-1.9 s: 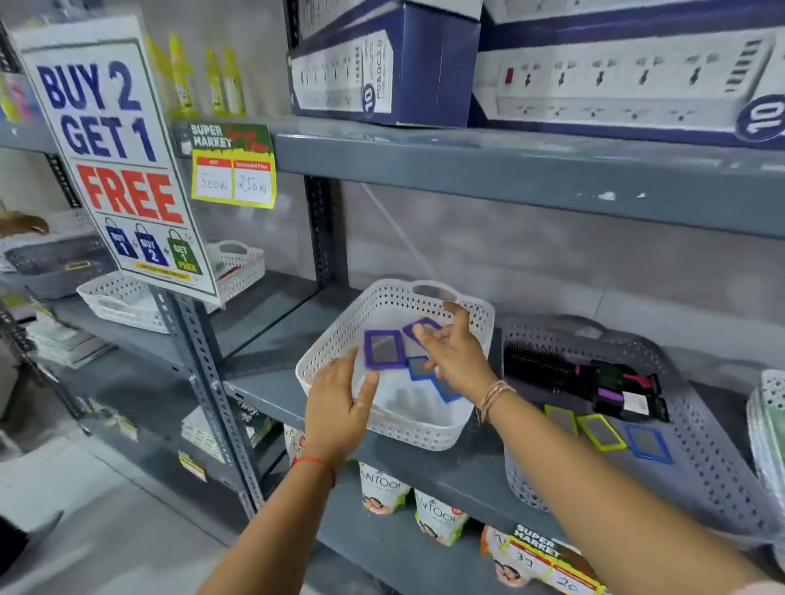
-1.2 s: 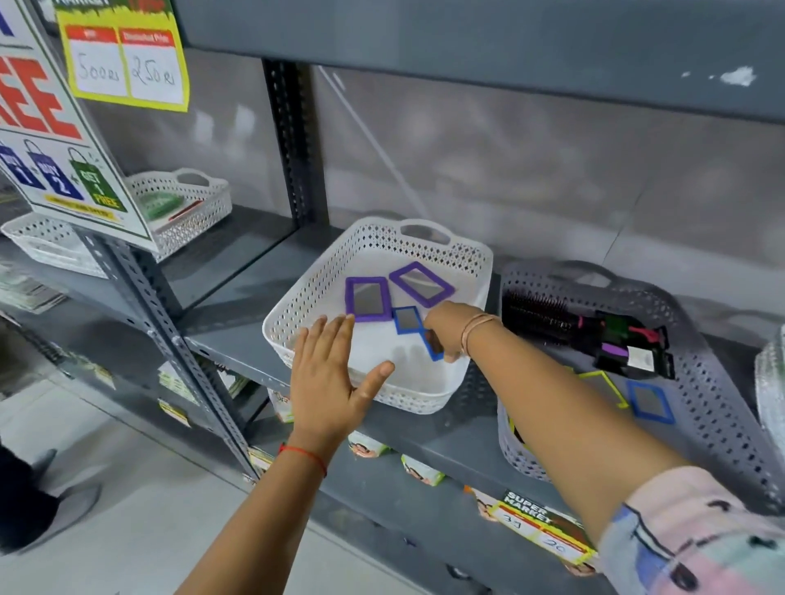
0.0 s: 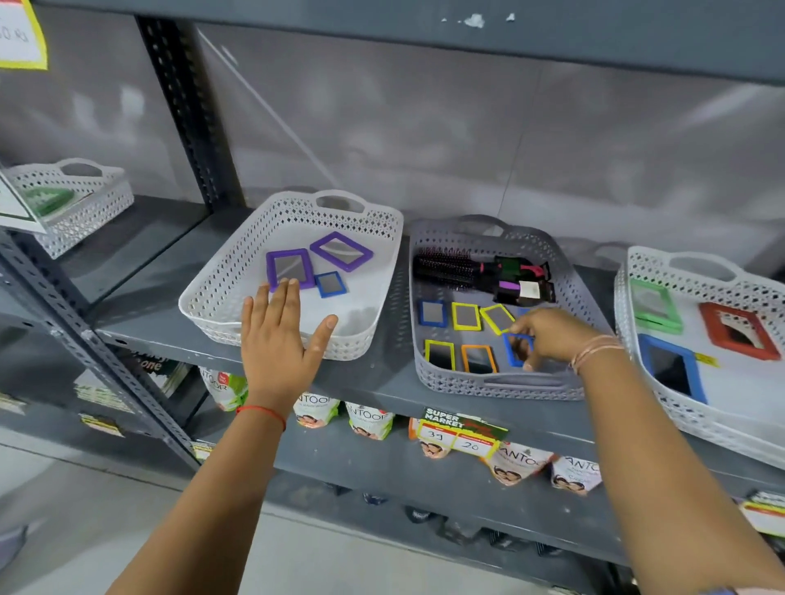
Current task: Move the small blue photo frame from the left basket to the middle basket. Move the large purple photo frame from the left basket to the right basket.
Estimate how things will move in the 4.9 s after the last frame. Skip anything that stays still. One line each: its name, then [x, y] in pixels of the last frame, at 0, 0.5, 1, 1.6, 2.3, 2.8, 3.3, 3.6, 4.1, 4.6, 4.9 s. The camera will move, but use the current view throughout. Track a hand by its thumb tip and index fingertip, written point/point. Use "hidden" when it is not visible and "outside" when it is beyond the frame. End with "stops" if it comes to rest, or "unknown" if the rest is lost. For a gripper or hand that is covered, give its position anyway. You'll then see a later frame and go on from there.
small blue photo frame: [330, 285] [330, 285] [328, 283] [335, 280] [552, 341] [554, 361] stops
large purple photo frame: [290, 269] [290, 269] [290, 269] [290, 269] [290, 269] [290, 269] [290, 269] [290, 269] [290, 269] [320, 293] [318, 298]
left hand: [335, 310]/[292, 285] [330, 306]/[287, 283] [318, 300]/[282, 287] [320, 301]/[284, 284] [324, 303]/[279, 287] [324, 306]/[280, 289] [324, 307]/[281, 293] [317, 304]/[276, 287] [302, 297]/[270, 279] stops
right hand: [530, 369]/[515, 348] [517, 348]/[499, 299] [332, 295]/[324, 263] [341, 296]/[334, 280] [562, 356]/[539, 323] [566, 369]/[540, 341] [572, 361]/[542, 318] [457, 283]/[432, 241] [325, 294]/[305, 269] [331, 303]/[320, 281] [347, 318]/[301, 269]

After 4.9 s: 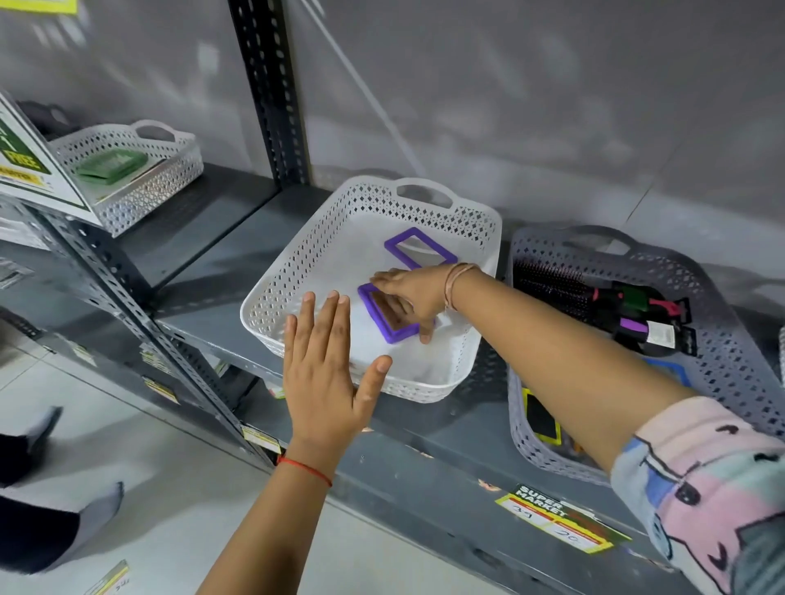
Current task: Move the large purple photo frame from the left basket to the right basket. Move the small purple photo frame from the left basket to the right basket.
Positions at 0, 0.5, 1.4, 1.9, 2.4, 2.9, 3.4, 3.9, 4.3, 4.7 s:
large purple photo frame: [391, 310] [401, 301] outside outside outside outside stops
small purple photo frame: [420, 250] [420, 250] [420, 250] [420, 250] [420, 250] [420, 250] [420, 250] [420, 250] [418, 252] [416, 278]
left hand: [386, 336]/[344, 294] [388, 338]/[345, 297] [731, 530]/[620, 412] [737, 519]/[611, 412] [733, 507]/[603, 415] [742, 521]/[615, 408] [580, 433]/[500, 338] [457, 388]/[398, 348] [449, 381]/[399, 342] [451, 379]/[403, 341]
right hand: [423, 341]/[374, 273] [424, 340]/[391, 274] outside outside outside outside [705, 336]/[715, 281] [492, 299]/[487, 248] [439, 296]/[432, 267] [432, 309]/[422, 284]

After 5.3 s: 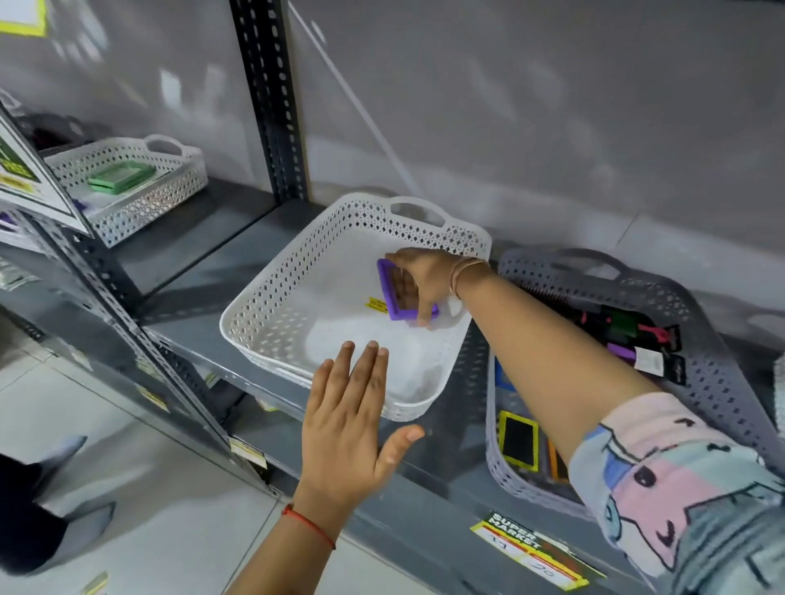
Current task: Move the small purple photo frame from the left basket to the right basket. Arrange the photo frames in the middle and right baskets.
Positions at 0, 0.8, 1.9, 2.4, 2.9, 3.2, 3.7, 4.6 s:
small purple photo frame: [405, 290] [690, 338] outside outside outside outside outside outside
left hand: [420, 399]/[379, 352] outside/[641, 440] [744, 580]/[621, 457] [736, 575]/[621, 457] [744, 580]/[623, 458] [738, 578]/[621, 457] stops
right hand: [420, 325]/[387, 254] [672, 413]/[699, 272] outside outside outside outside outside outside

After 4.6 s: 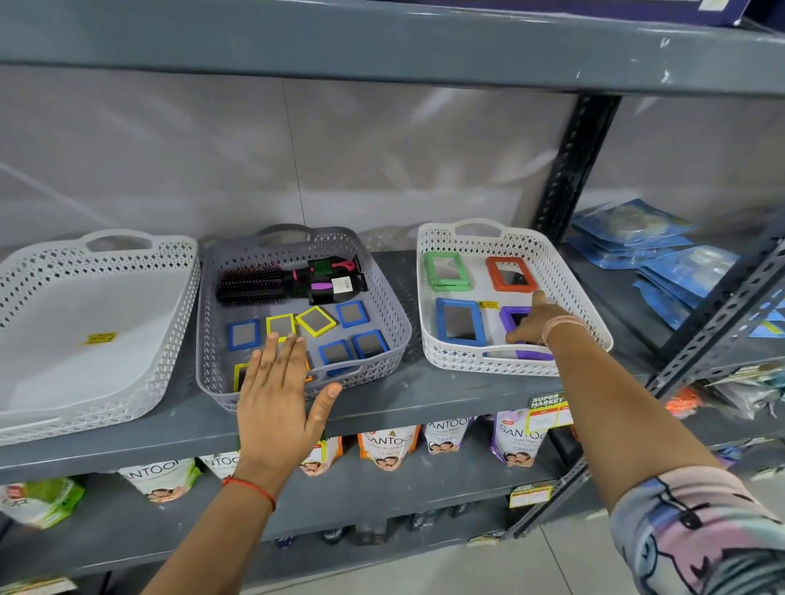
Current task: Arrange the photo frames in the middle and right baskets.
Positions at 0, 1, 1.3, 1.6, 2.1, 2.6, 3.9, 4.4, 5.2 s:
left hand: [339, 368]/[299, 350] [337, 370]/[300, 339] [336, 374]/[301, 334] [329, 381]/[296, 327] [316, 372]/[280, 340] [311, 366]/[276, 339] [310, 367]/[278, 340] [285, 384]/[258, 329] [269, 390]/[253, 330]
right hand: [509, 341]/[534, 301] [435, 260]/[460, 233] [353, 304]/[360, 267] [346, 333]/[343, 303] [341, 330]/[333, 300] [326, 328]/[309, 316] [317, 296]/[315, 288] [334, 366]/[348, 333] [317, 372]/[331, 332]

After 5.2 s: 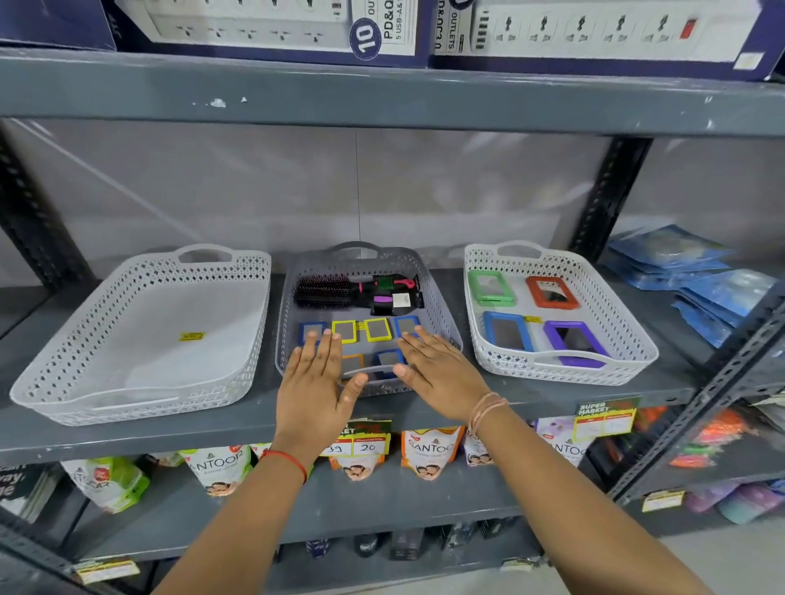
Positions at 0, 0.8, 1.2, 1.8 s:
white perforated plastic basket: [552, 315] [552, 315] [553, 307] [529, 304]
left hand: [363, 376]/[335, 329] [403, 351]/[367, 305] [566, 348]/[543, 295] [555, 354]/[518, 315]
right hand: [393, 366]/[397, 335] [410, 359]/[420, 307] [585, 357]/[595, 320] [587, 350]/[589, 317]

